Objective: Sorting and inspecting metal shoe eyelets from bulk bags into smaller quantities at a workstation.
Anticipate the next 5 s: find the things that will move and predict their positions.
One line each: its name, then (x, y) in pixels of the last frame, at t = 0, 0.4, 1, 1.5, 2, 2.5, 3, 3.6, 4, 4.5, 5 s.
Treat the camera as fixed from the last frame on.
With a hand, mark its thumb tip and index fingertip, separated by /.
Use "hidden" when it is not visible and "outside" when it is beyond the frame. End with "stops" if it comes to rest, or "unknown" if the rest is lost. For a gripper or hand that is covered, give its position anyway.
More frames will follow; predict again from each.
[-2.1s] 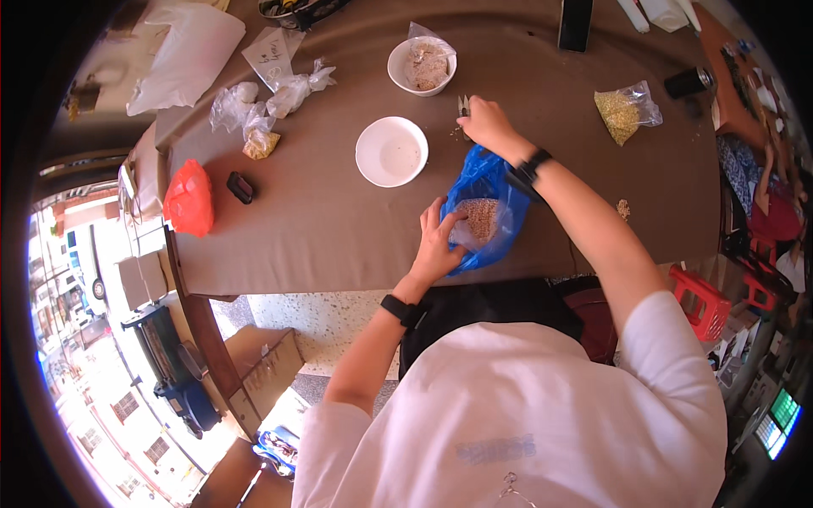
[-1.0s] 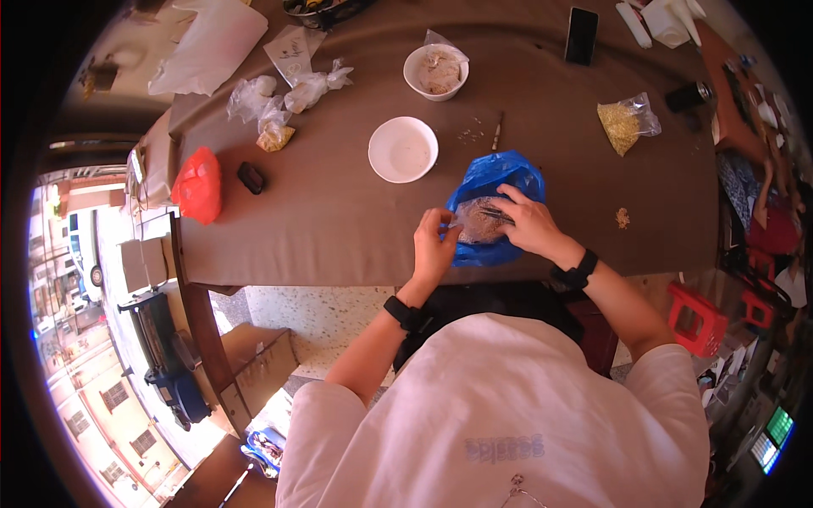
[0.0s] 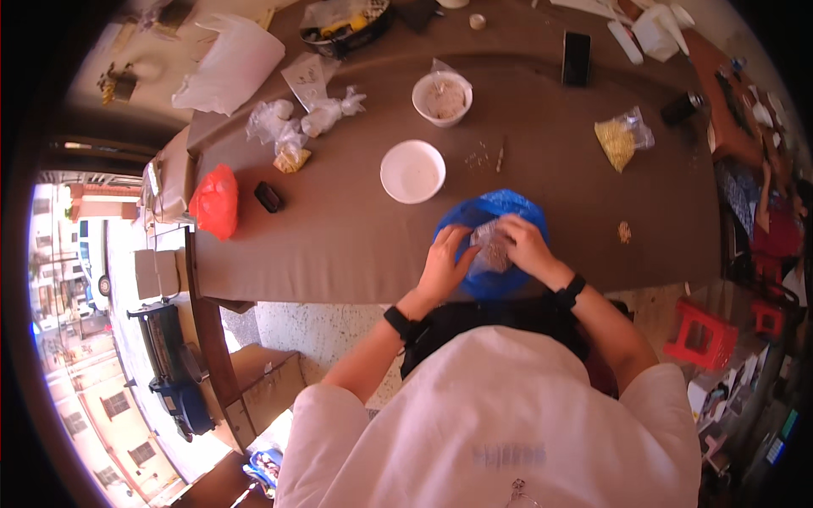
metal thread snips: (508, 242) (518, 229) (532, 211) (533, 223) (521, 217) (514, 221) (511, 218) (503, 215) (508, 202) (529, 167) (539, 175)
clear bag of copper eyelets marked 5: (492, 249) (491, 247) (488, 234) (485, 236) (481, 238) (480, 239) (478, 237) (477, 237) (480, 233) stops
left hand: (472, 252)/(468, 229) (474, 251)/(472, 234) (477, 236)/(479, 215) (501, 211)/(500, 201) (502, 213)/(503, 206) (500, 213)/(504, 209) (498, 211)/(502, 207) (498, 209)/(502, 204) (497, 185)/(500, 179) (402, 219)/(400, 215) (441, 218)/(443, 215)
right hand: (502, 236)/(501, 228) (541, 224)/(541, 221) (521, 215)/(524, 213) (531, 230)/(535, 229) (520, 223)/(527, 221) (505, 228)/(511, 222) (503, 224)/(508, 219) (496, 223)/(499, 211) (501, 206)/(506, 197) (533, 171)/(531, 159) (490, 225)/(492, 215)

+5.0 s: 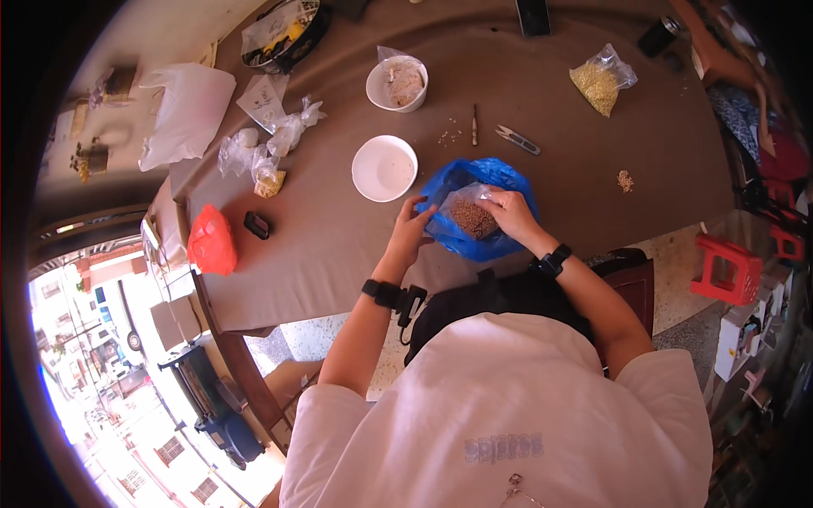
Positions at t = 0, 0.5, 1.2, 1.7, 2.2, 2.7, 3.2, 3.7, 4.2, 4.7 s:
blue plastic bag: (478, 210) (458, 188) (447, 196) stops
clear bag of copper eyelets marked 5: (471, 213) (504, 218) (556, 264) (581, 250) (567, 245) (568, 243) stops
left hand: (424, 209)/(426, 205) (419, 218)/(414, 202) (534, 220)/(541, 192) (584, 207)/(599, 224) (577, 205)/(595, 221) (582, 205)/(594, 221) (592, 200)/(599, 214) stops
right hand: (476, 205)/(476, 193) (540, 207)/(530, 199) (591, 253)/(584, 242) (613, 220)/(605, 213) (598, 188)/(605, 166) (604, 177)/(604, 163) (623, 172)/(622, 160) (609, 177)/(613, 153) (619, 171)/(619, 152) (616, 188)/(617, 163)

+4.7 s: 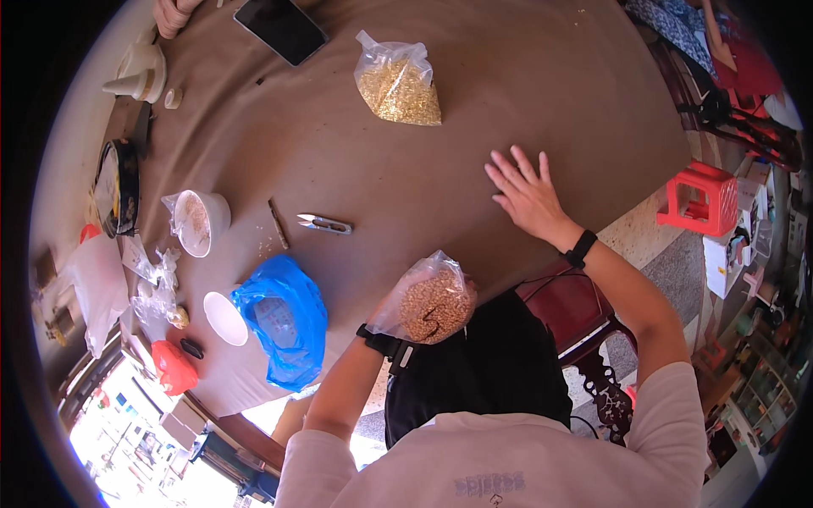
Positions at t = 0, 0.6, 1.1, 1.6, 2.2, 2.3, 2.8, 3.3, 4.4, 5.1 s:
clear bag of copper eyelets marked 5: (433, 302) (432, 298) (423, 286) (416, 289) (411, 263) (409, 261) (413, 261) (423, 265) stops
left hand: (434, 265)/(457, 271) (435, 261)/(455, 264) (431, 246)/(444, 238) (407, 253)/(425, 250) (391, 209)/(430, 213) (391, 207)/(429, 212) (409, 210)/(430, 212) (433, 276)/(422, 225) (423, 258)/(420, 238) (421, 258)/(418, 246)
right hand: (497, 202)/(490, 169) (497, 218)/(520, 173) (433, 288)/(444, 245) (428, 279)/(441, 242) (434, 245)/(448, 228) (437, 242)/(449, 231) (442, 251)/(453, 238) (452, 241)/(454, 242) (442, 256)/(453, 246) (444, 261)/(458, 246)

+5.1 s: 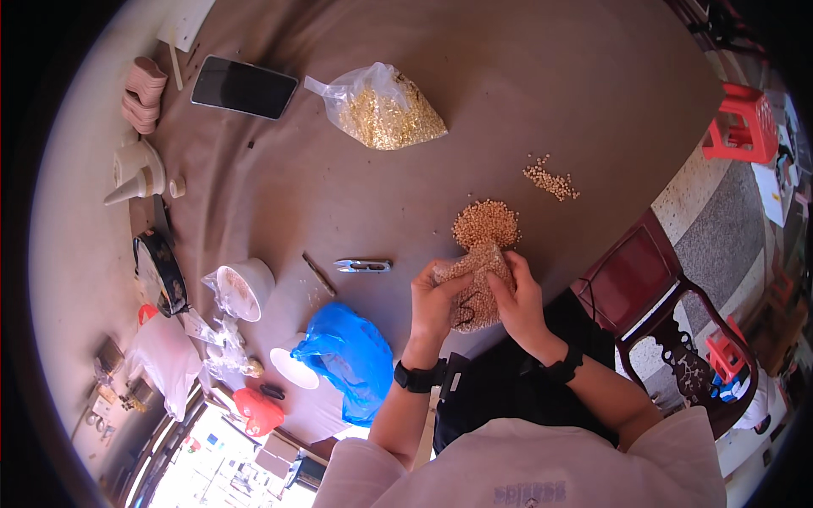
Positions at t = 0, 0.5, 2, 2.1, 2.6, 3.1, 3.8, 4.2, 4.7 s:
clear bag of copper eyelets marked 5: (473, 288) (474, 290) (476, 305) (472, 310) (478, 329) (428, 348) (415, 329) stops
left hand: (468, 277)/(462, 266) (468, 274)/(464, 269) (449, 298)/(453, 287) (450, 302)/(455, 291) (462, 328)/(473, 321) (413, 385)/(420, 379) (393, 379)/(397, 373) stops
right hand: (492, 276)/(505, 255) (493, 285)/(504, 261) (499, 305)/(500, 279) (501, 302)/(500, 279) (514, 319)/(518, 314) (471, 358)/(468, 355) (554, 233)/(564, 181) (478, 279)/(475, 222) (497, 274)/(489, 221)

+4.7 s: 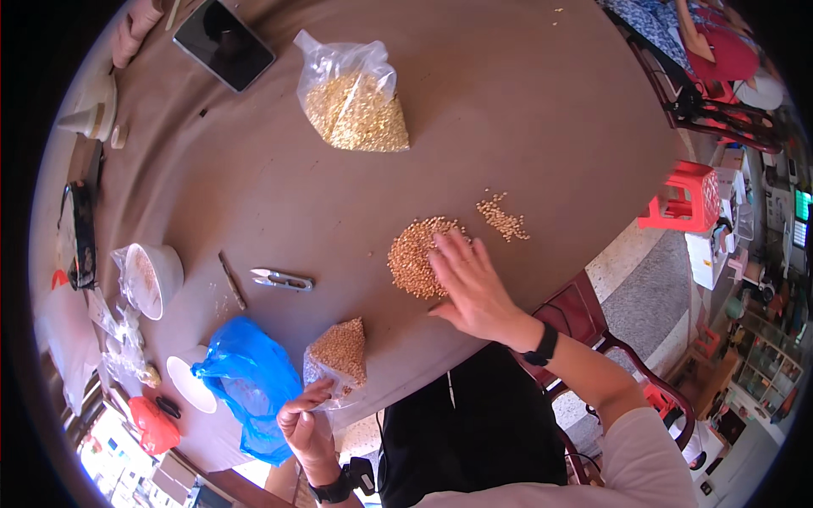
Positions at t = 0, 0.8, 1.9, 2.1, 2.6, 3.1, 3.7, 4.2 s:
right hand: (432, 311)/(433, 251) (557, 249)/(559, 241) (536, 248)/(542, 239) (536, 247)/(541, 241) (528, 233)/(530, 229) (438, 281)/(444, 249) (456, 247)/(445, 248) (471, 250)/(449, 253)

